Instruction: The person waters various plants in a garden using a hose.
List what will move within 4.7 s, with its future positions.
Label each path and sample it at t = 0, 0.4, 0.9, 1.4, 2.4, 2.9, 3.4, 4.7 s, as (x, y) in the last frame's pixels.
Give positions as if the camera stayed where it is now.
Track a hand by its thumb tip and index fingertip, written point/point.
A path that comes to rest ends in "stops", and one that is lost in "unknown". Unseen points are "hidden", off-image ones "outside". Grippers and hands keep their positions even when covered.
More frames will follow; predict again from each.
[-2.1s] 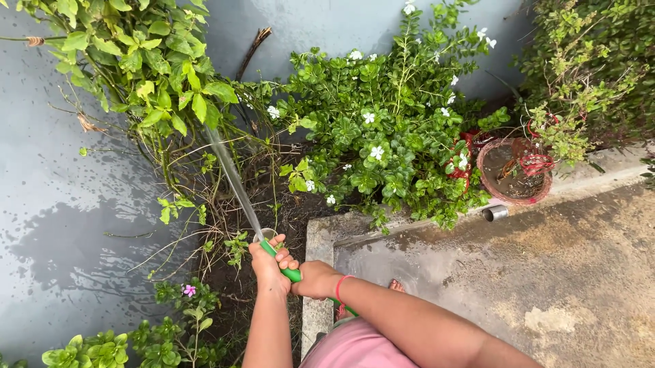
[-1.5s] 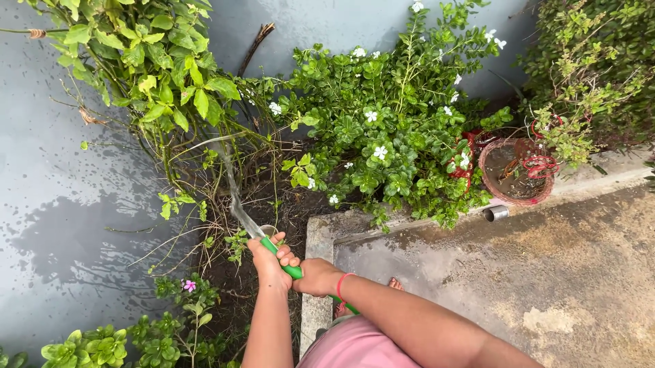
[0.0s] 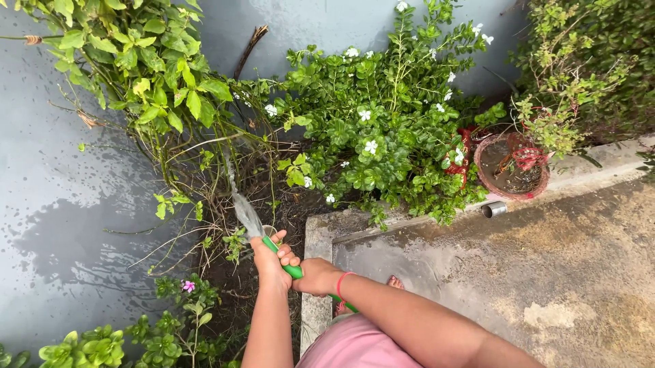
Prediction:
green garden hose: (293, 270) (294, 272) (295, 273) (295, 276) (302, 291) (316, 298) (326, 305) (296, 312)
left hand: (259, 237)/(284, 233) (260, 239)/(284, 234) (260, 240)/(286, 236) (261, 242)/(287, 238) (267, 258)/(291, 251) (279, 269)/(301, 260) (289, 276)/(309, 265) (267, 274)/(290, 270)
right hand: (294, 287)/(309, 290) (294, 288)/(310, 292) (292, 290)/(308, 293) (294, 291)/(310, 296) (303, 308)/(312, 301) (318, 316)/(329, 310) (328, 323)/(341, 322) (294, 331)/(307, 332)

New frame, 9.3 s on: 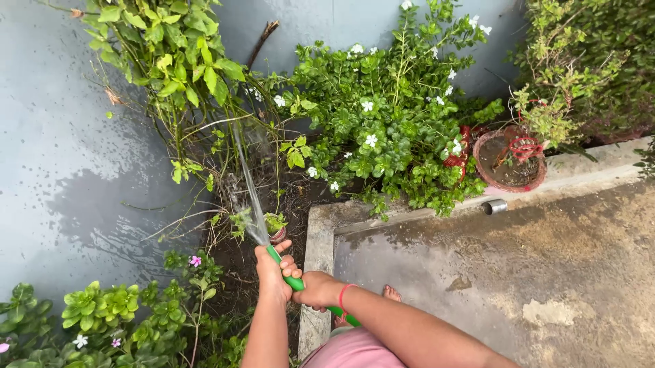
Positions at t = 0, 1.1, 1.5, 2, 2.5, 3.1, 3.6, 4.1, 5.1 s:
green garden hose: (295, 282) (294, 282) (293, 281) (294, 281) (293, 282) (293, 282) (294, 284) (295, 284) (314, 300)
left hand: (265, 246)/(290, 242) (265, 245)/(290, 242) (265, 245)/(289, 241) (265, 245)/(290, 242) (266, 246)/(290, 242) (264, 245)/(289, 242) (265, 248)/(290, 244) (264, 248)/(289, 245) (282, 264)/(306, 260)
right hand: (293, 299)/(308, 302) (293, 298)/(307, 301) (292, 299)/(306, 302) (293, 299)/(307, 303) (293, 299)/(306, 301) (293, 299)/(307, 301) (292, 301)/(307, 304) (294, 301)/(307, 302) (314, 317)/(325, 318)

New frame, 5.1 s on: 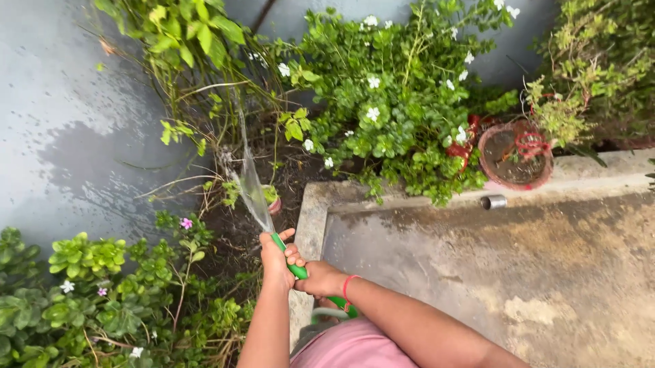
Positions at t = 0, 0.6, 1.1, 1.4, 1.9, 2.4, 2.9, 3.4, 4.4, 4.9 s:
green garden hose: (298, 271) (315, 285) (318, 291) (310, 290) (284, 292) (278, 293) (277, 296) (277, 291) stops
left hand: (269, 233)/(293, 232) (283, 250)/(306, 245) (285, 256)/(308, 250) (277, 255)/(300, 250) (255, 257)/(278, 253) (244, 255)/(273, 252) (245, 260)/(271, 255) (248, 255)/(272, 250) stops
right hand: (296, 287)/(308, 289) (315, 302)/(326, 305) (317, 307)/(328, 310) (307, 307)/(319, 307) (283, 309)/(295, 309) (278, 310)/(288, 311) (276, 312)/(286, 313) (278, 307)/(287, 309) stops

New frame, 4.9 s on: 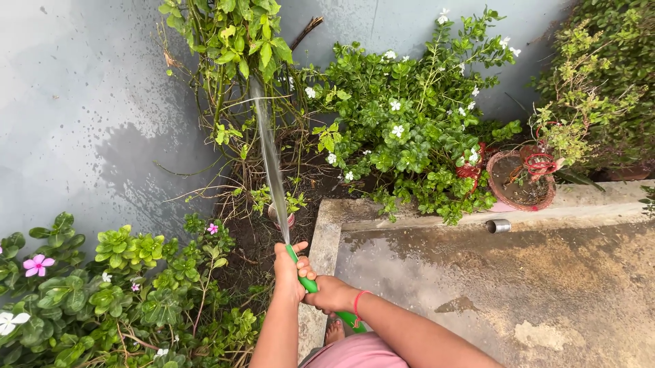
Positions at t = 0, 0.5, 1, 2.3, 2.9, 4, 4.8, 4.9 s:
green garden hose: (308, 283) (311, 287) (318, 293) (332, 298) (308, 341) outside outside outside
left hand: (283, 245)/(306, 245) (287, 247)/(309, 247) (292, 253)/(316, 254) (300, 293)/(325, 293) (303, 341)/(337, 348) outside outside outside
right hand: (306, 300)/(316, 301) (308, 302)/(320, 306) (315, 310)/(323, 313) (294, 262)/(306, 277) (254, 308)/(248, 284) outside outside/(209, 367) outside

